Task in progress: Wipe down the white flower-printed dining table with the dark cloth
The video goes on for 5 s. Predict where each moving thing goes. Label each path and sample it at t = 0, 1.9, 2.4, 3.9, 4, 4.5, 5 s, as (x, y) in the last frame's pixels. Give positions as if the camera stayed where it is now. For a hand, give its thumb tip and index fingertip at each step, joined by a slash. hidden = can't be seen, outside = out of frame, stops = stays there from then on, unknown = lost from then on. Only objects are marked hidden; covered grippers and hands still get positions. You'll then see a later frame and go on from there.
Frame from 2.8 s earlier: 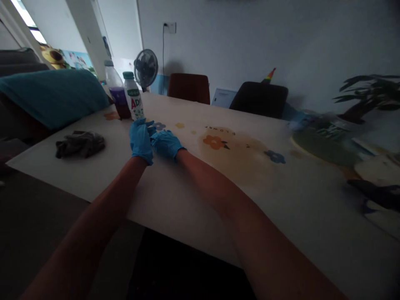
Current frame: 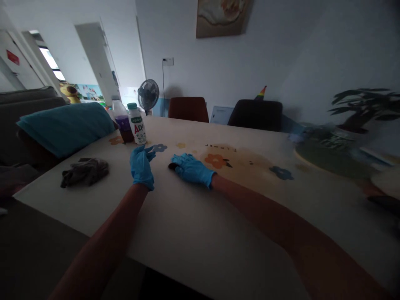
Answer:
small black cloth: (173, 166) (187, 142) (174, 180) (167, 172) (170, 159) hidden hidden
left hand: (147, 151)/(144, 147) (148, 151)/(145, 148) (147, 153)/(143, 148) (152, 152)/(148, 148) (154, 152)/(150, 149) (154, 154)/(153, 150) (136, 154)/(133, 148)
right hand: (176, 168)/(170, 162) (186, 141)/(186, 140) (177, 184)/(169, 172) (166, 172)/(158, 164) (169, 157)/(163, 152) unknown

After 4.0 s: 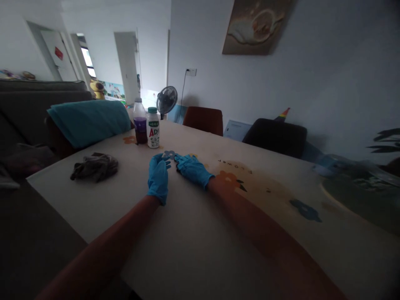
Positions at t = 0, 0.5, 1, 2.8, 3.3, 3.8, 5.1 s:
small black cloth: (178, 168) hidden hidden (143, 212) (179, 259) (180, 259) (183, 258)
crumpled gray rag: (95, 167) (95, 167) (95, 167) (95, 167) (95, 167) (97, 171) (74, 162)
left hand: (165, 160)/(161, 156) (165, 162)/(164, 157) (147, 158)/(145, 151) unknown

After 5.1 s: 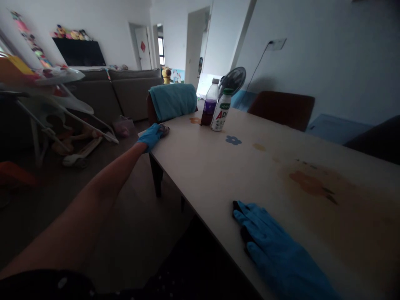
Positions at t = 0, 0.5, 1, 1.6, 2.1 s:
small black cloth: (242, 228) (204, 164) (196, 148) (231, 210) (255, 223)
crumpled gray rag: (162, 131) (168, 134) (174, 137) stops
right hand: (248, 241)/(240, 213) (202, 166)/(201, 155) (195, 148)/(196, 140) (232, 222)/(224, 194) (254, 232)/(242, 203)

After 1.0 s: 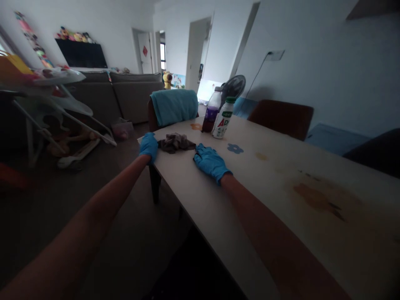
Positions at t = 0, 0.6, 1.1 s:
small black cloth: (197, 155) (235, 225) (260, 240)
left hand: (152, 141)/(155, 136) (156, 144)/(155, 145) (156, 146)/(153, 147)
right hand: (196, 155)/(197, 147) (236, 239)/(226, 207) (260, 251)/(246, 217)

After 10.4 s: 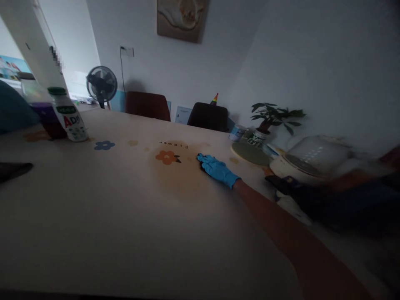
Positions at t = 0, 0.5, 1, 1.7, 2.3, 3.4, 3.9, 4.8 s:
small black cloth: (201, 165) (204, 191) (203, 184) (167, 170) (172, 157) hidden (131, 169) (208, 178)
right hand: (201, 165)/(196, 157) (204, 194)/(196, 179) (202, 187)/(197, 173) (162, 171)/(162, 161) (166, 150)/(166, 153) unknown

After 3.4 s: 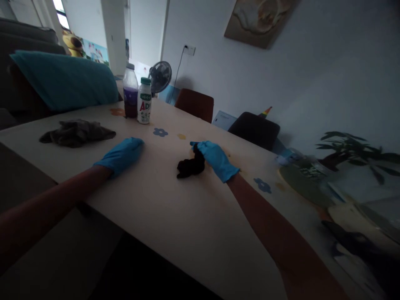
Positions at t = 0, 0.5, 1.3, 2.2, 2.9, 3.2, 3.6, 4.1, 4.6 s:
small black cloth: hidden (176, 160) (249, 195) (189, 176) (170, 161) (206, 183) (253, 197) (228, 179) (177, 151)

